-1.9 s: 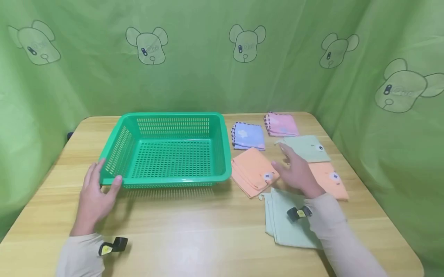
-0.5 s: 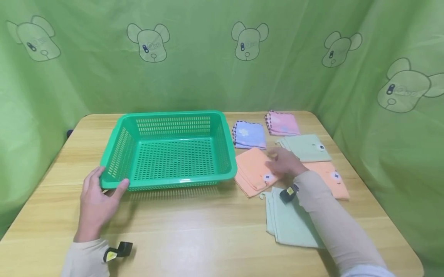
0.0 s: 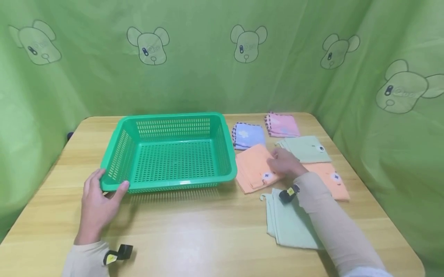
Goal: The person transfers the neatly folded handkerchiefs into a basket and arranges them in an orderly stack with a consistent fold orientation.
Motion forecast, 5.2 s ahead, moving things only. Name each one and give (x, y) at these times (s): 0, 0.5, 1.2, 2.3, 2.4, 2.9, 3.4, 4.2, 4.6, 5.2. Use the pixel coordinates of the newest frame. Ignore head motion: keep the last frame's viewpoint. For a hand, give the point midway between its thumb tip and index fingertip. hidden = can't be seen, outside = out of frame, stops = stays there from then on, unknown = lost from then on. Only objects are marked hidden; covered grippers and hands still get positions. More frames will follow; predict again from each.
orange folded handkerchief: (257, 168) (258, 165) (260, 160) (261, 154) (261, 153) (261, 150) (260, 145) (258, 134) (256, 128) (252, 118)
right hand: (279, 158) (280, 153) (281, 148) (280, 140) (280, 139) (280, 136) (278, 132) (278, 121) (278, 113) (274, 103)

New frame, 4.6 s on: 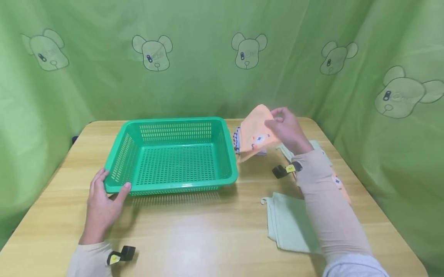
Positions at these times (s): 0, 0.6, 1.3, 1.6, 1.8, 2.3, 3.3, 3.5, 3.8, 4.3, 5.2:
orange folded handkerchief: (257, 132) (252, 123) (240, 120) (232, 121) (228, 121) (215, 123) (197, 134) (193, 136) (188, 139) (183, 143) (178, 158)
right hand: (278, 117) (274, 108) (261, 104) (254, 106) (249, 107) (235, 108) (216, 118) (211, 120) (205, 123) (200, 129) (202, 144)

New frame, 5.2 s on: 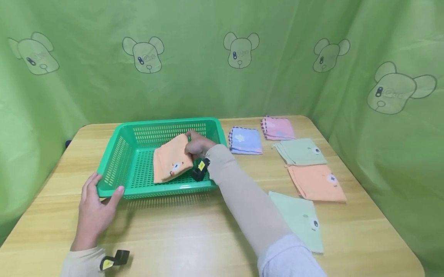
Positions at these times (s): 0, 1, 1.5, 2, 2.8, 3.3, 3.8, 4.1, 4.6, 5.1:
right hand: (197, 144) (203, 148) (204, 146) (205, 143) (207, 132) (214, 124) (232, 121) (239, 122) (252, 127) (261, 133)

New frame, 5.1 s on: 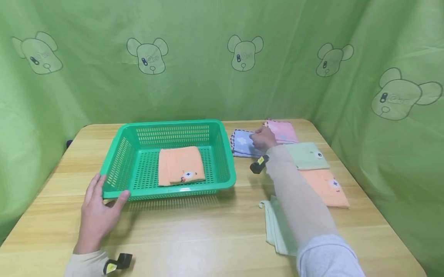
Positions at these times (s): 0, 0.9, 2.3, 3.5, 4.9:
blue folded handkerchief: (243, 143) (246, 144) (247, 145) (252, 143) (257, 137)
right hand: (264, 136) (272, 148) (270, 146) (273, 134) (272, 126)

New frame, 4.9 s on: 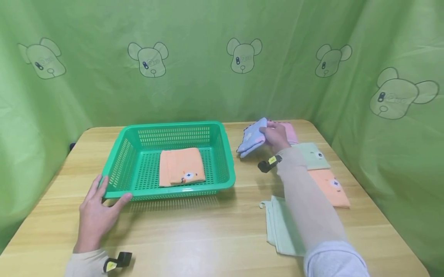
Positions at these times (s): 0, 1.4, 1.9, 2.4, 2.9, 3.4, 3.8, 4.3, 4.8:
blue folded handkerchief: (253, 137) (251, 129) (249, 126) (247, 123) (243, 121) (237, 120) (233, 121) (229, 122) (225, 124)
right hand: (272, 126) (271, 118) (270, 114) (267, 110) (264, 108) (257, 107) (253, 107) (249, 108) (245, 110)

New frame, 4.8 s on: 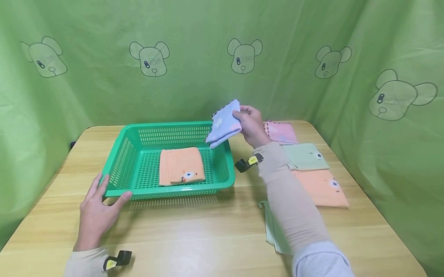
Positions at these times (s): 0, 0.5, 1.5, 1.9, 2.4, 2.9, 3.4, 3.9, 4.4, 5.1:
blue folded handkerchief: (225, 124) (220, 127) (209, 134) (204, 135) (201, 138) (195, 138) (191, 144) (184, 154) (182, 163) (184, 165)
right hand: (245, 110) (240, 113) (228, 119) (224, 121) (220, 123) (214, 123) (210, 132) (203, 141) (206, 154) (208, 153)

